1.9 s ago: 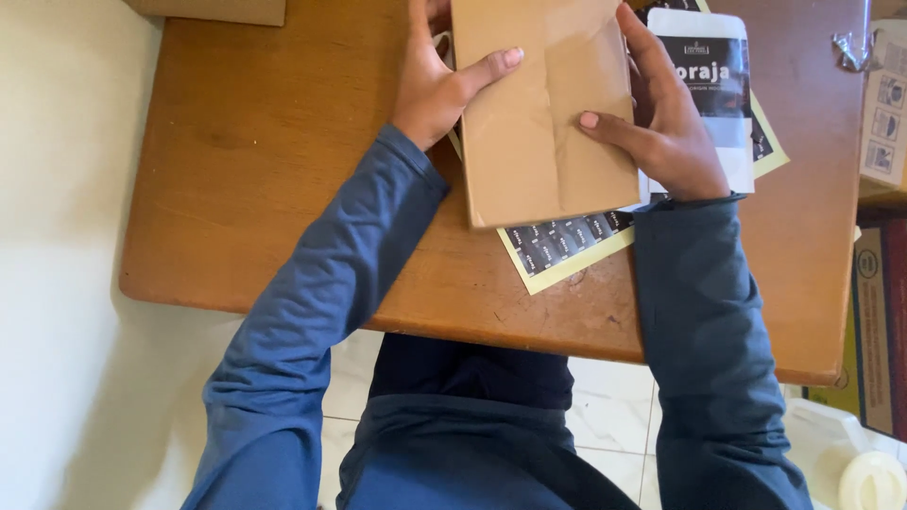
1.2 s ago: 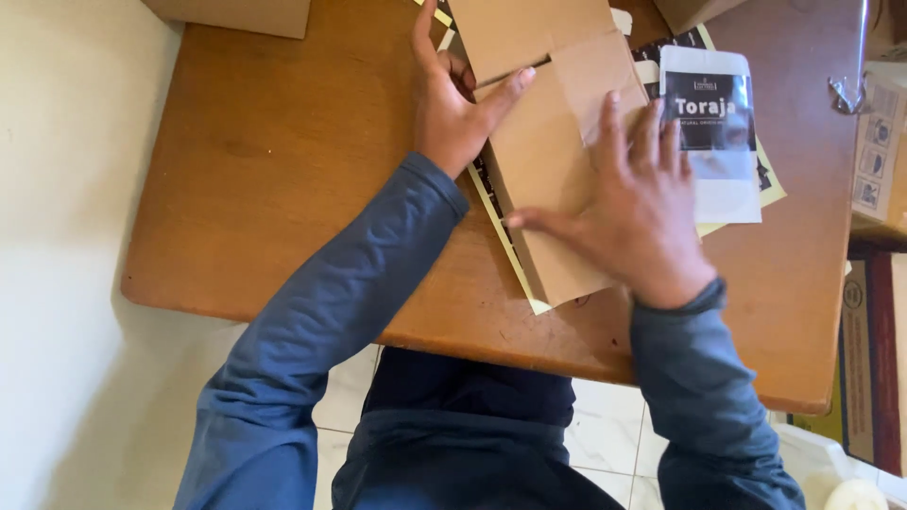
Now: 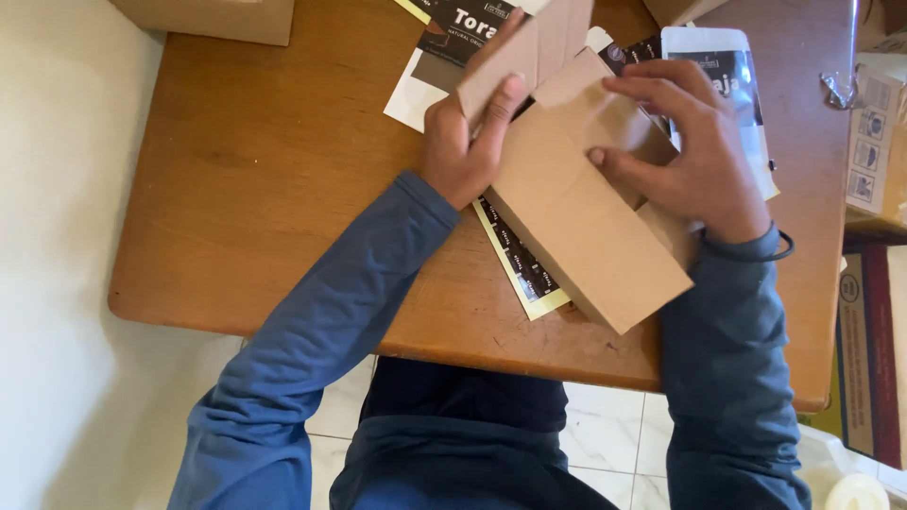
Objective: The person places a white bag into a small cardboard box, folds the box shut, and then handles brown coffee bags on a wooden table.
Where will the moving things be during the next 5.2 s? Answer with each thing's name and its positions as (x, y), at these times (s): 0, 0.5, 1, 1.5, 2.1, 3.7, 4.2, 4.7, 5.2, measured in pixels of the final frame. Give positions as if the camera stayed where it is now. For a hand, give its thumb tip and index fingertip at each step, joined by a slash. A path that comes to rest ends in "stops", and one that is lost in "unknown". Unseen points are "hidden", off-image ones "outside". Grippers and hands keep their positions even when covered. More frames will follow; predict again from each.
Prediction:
small cardboard box with interlocking flaps: (588, 191) (588, 185) (610, 175) (600, 169) (602, 173) (594, 189) (593, 181) (592, 184) (584, 180)
left hand: (514, 80)/(514, 22) (511, 80)/(514, 83) (505, 103)/(552, 72) (558, 124)/(518, 14) (548, 92)/(566, 76) (542, 126)/(535, 77) (536, 119)/(530, 68) (535, 121)/(529, 71) (587, 128)/(598, 72)
right hand: (591, 155)/(606, 82) (616, 124)/(639, 61) (706, 47)/(701, 55) (697, 52)/(694, 64) (706, 45)/(700, 71) outside unknown

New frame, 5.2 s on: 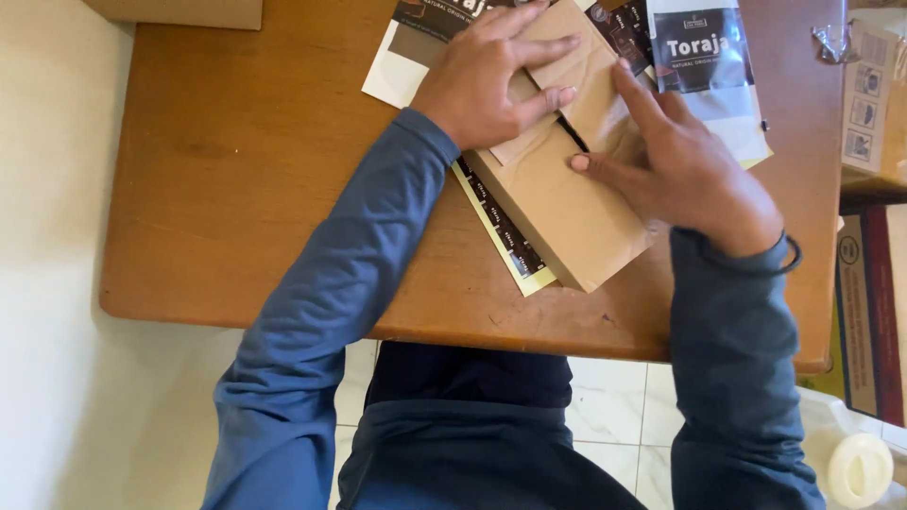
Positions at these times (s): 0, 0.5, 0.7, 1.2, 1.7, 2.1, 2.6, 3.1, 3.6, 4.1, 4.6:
small cardboard box with interlocking flaps: (570, 149) (562, 144) (568, 144) (573, 137) (589, 100) (569, 92) (591, 80) (575, 80) (509, 34) (333, 155) (180, 180)
left hand: (570, 95)/(579, 35) (516, 62)/(501, 10) (518, 62)/(507, 5) (514, 56)/(514, 13) (470, 3)/(459, 4) (412, 3)/outside (505, 31)/outside (494, 80)/(447, 16) (421, 66)/(353, 23) (302, 253)/(153, 213) (265, 317)/(65, 265)
right hand: (577, 165)/(620, 57) (575, 133)/(592, 56) (598, 92)/(627, 75) (651, 120)/(667, 115) (736, 46)/(703, 27) (657, 101)/(662, 47) (721, 43)/(704, 22) (694, 50)/(677, 31) (609, 104)/(613, 72) (433, 188)/(437, 117) (270, 186)/(246, 97)

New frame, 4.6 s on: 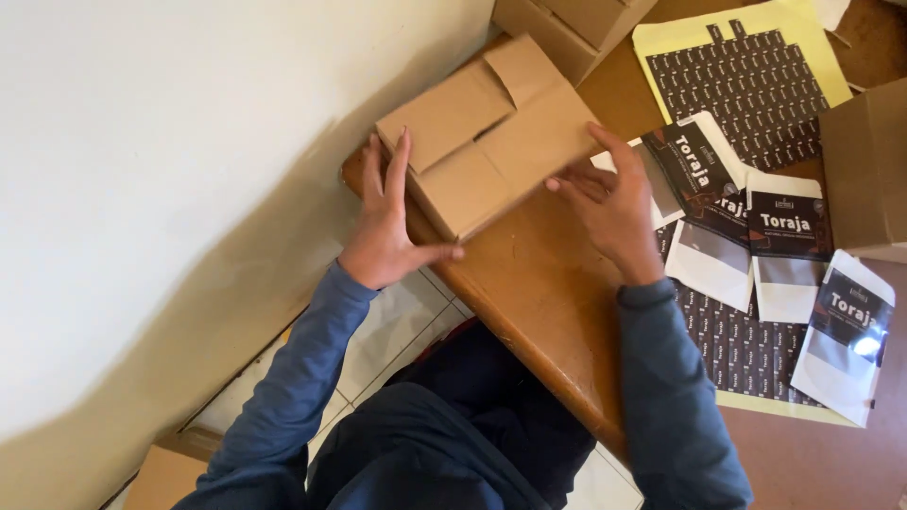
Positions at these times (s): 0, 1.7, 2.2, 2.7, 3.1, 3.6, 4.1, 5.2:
small cardboard box with interlocking flaps: (489, 137) (454, 88) stops
open empty cardboard box: (869, 170) (869, 170) outside (890, 203) outside outside (887, 502) (849, 501)
left hand: (467, 258)/(401, 133) (849, 188)/(896, 140) unknown
right hand: (551, 183)/(588, 127) outside outside outside outside outside outside outside

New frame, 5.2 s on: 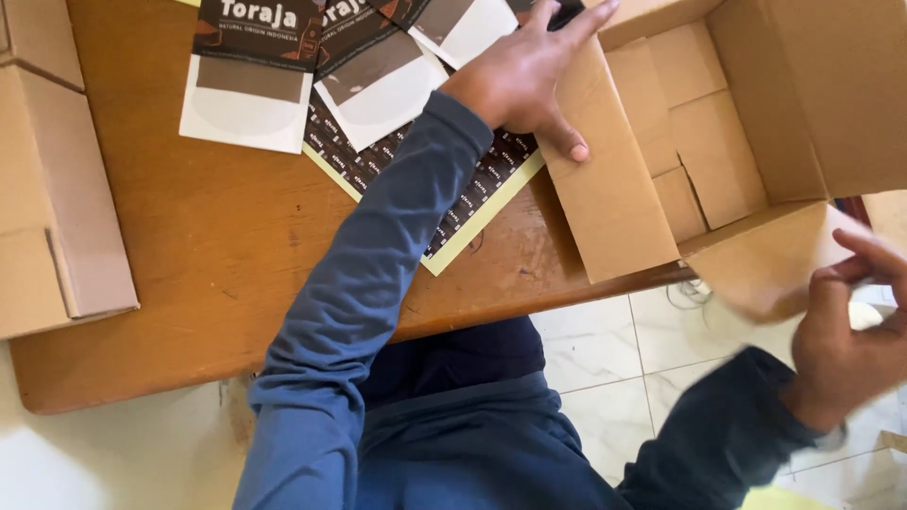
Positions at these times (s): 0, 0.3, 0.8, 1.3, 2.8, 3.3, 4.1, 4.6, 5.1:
open empty cardboard box: (694, 135) (696, 136) (703, 140) (731, 138) (721, 124) stops
brown and white Toraja coffee bag: outside outside outside outside outside (494, 1) (312, 8) (278, 14) (314, 80)
left hand: (577, 167)/(608, 1) (568, 156)/(599, 22) (582, 154)/outside (626, 155)/(659, 10) outside unknown
right hand: (828, 273)/(835, 235) (759, 254)/(814, 177) (779, 250)/(851, 147) (795, 207)/(840, 162) (859, 252)/outside unknown

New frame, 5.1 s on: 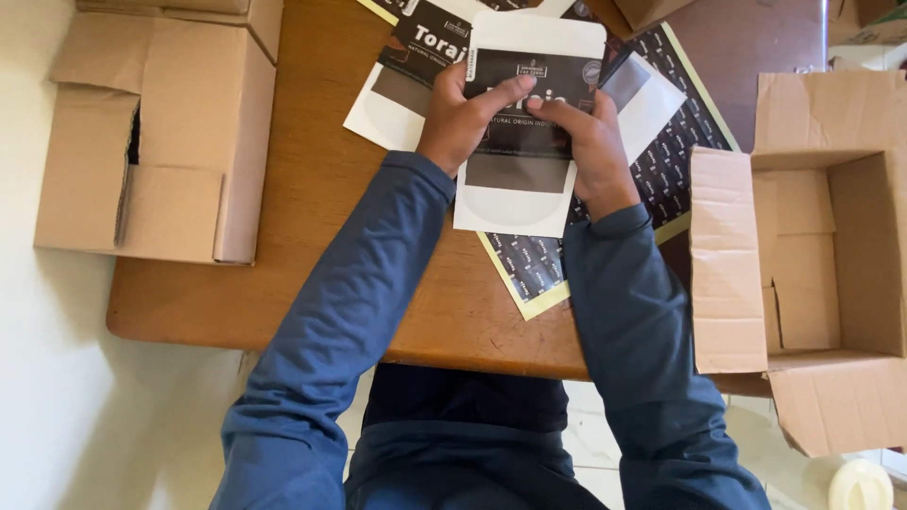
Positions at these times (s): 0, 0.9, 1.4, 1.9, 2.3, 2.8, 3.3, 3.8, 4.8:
open empty cardboard box: (819, 262) (819, 262) (871, 202) (852, 183) stops
brown and white Toraja coffee bag: (527, 127) (534, 122) (536, 121) (505, 113) (537, 124) (544, 130) (538, 145) (544, 153) (542, 156)
left hand: (527, 79)/(520, 63) (765, 224)/(822, 236) (778, 177)/(780, 168) (639, 118)/(742, 73) (548, 56)/(510, 23) (546, 61)/(539, 59) (539, 74)/(534, 64) (548, 76)/(537, 72) (547, 78)/(541, 75)
right hand: (533, 100)/(539, 87) (550, 86)/(549, 85) (553, 85)/(549, 83) (571, 123)/(545, 97) (556, 96)/(563, 79) (568, 76)/(563, 65) (561, 71)/(557, 76) (563, 86)/(562, 79) (561, 83)/(561, 85)

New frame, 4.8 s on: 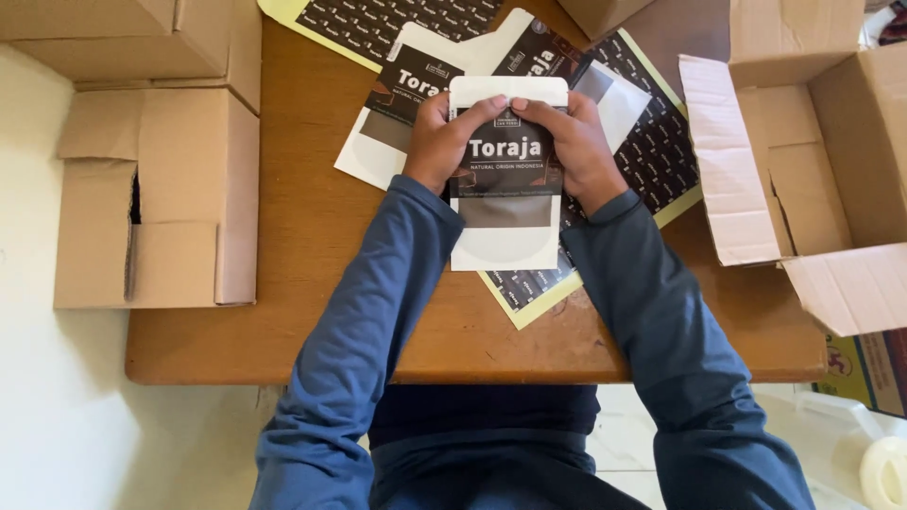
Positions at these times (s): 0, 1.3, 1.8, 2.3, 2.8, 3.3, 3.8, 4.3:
left hand: (499, 101)/(496, 98) (499, 99)/(498, 92) (497, 97)/(497, 92) (494, 94)/(492, 91) (486, 90)/(469, 80) outside outside outside
right hand: (514, 103)/(516, 104) (516, 102)/(518, 98) (521, 98)/(520, 97) (525, 96)/(520, 92) (530, 92)/(526, 87) (529, 98)/(523, 95) (520, 104)/(514, 96) (520, 106)/(515, 92)

